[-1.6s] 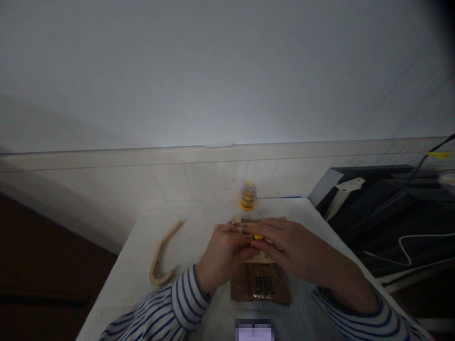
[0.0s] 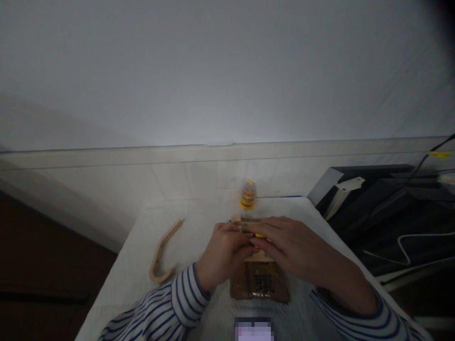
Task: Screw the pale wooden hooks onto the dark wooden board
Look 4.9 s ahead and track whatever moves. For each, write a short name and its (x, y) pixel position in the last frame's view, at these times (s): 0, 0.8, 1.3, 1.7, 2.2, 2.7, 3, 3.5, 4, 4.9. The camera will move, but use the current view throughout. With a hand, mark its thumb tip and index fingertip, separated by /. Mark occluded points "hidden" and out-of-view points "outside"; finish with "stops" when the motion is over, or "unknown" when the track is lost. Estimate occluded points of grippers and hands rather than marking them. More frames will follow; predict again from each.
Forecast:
right hand: (255, 241)/(245, 233) (252, 241)/(245, 230) (258, 241)/(243, 233) (257, 242)/(247, 236) (257, 239)/(248, 232) (255, 243)/(241, 234) (255, 243)/(242, 236) (253, 244)/(248, 238) (251, 241)/(249, 237) (250, 216)/(252, 231)

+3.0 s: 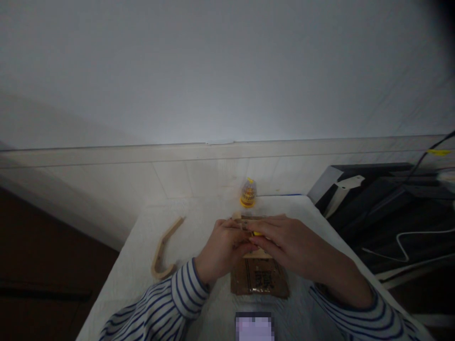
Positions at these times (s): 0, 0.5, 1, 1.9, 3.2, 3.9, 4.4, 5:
left hand: (258, 248)/(259, 245) (260, 246)/(260, 248) (259, 248)/(256, 244) (257, 248)/(258, 246) (257, 251)/(258, 250) (256, 251)/(259, 247) (258, 253)/(261, 245) (258, 247)/(262, 235)
right hand: (255, 239)/(243, 232) (253, 240)/(248, 235) (251, 237)/(249, 234) (250, 212)/(253, 227) (246, 217)/(251, 231) (251, 207)/(251, 224) (257, 207)/(256, 227) (258, 235)/(247, 231)

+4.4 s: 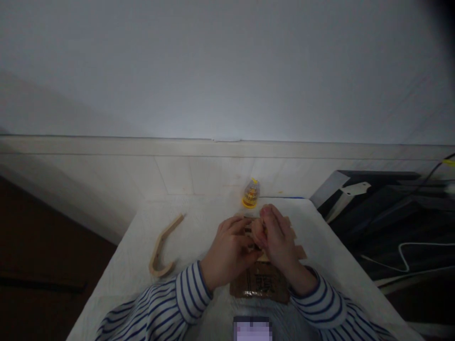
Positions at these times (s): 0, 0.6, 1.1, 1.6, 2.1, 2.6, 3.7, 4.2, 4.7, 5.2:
yellow and black screwdriver: hidden (263, 243) (263, 231) (262, 233) (263, 232) (264, 233) (263, 239) (262, 238) (263, 237) (262, 234)
left hand: (261, 255)/(264, 248) (261, 250)/(266, 237) (264, 245)/(261, 243) (265, 245)/(267, 242) (264, 246)/(267, 247) (263, 246)/(265, 244) (262, 248)/(260, 247) (263, 248)/(264, 247) (265, 249)/(265, 254) (260, 248)/(264, 242)
right hand: (263, 208)/(261, 229) (264, 238)/(252, 232) (261, 238)/(254, 228) (260, 236)/(252, 228) (257, 238)/(259, 233) (260, 239)/(259, 233) (266, 243)/(253, 232) (265, 241)/(252, 233) (262, 242)/(258, 237) (261, 241)/(255, 234)

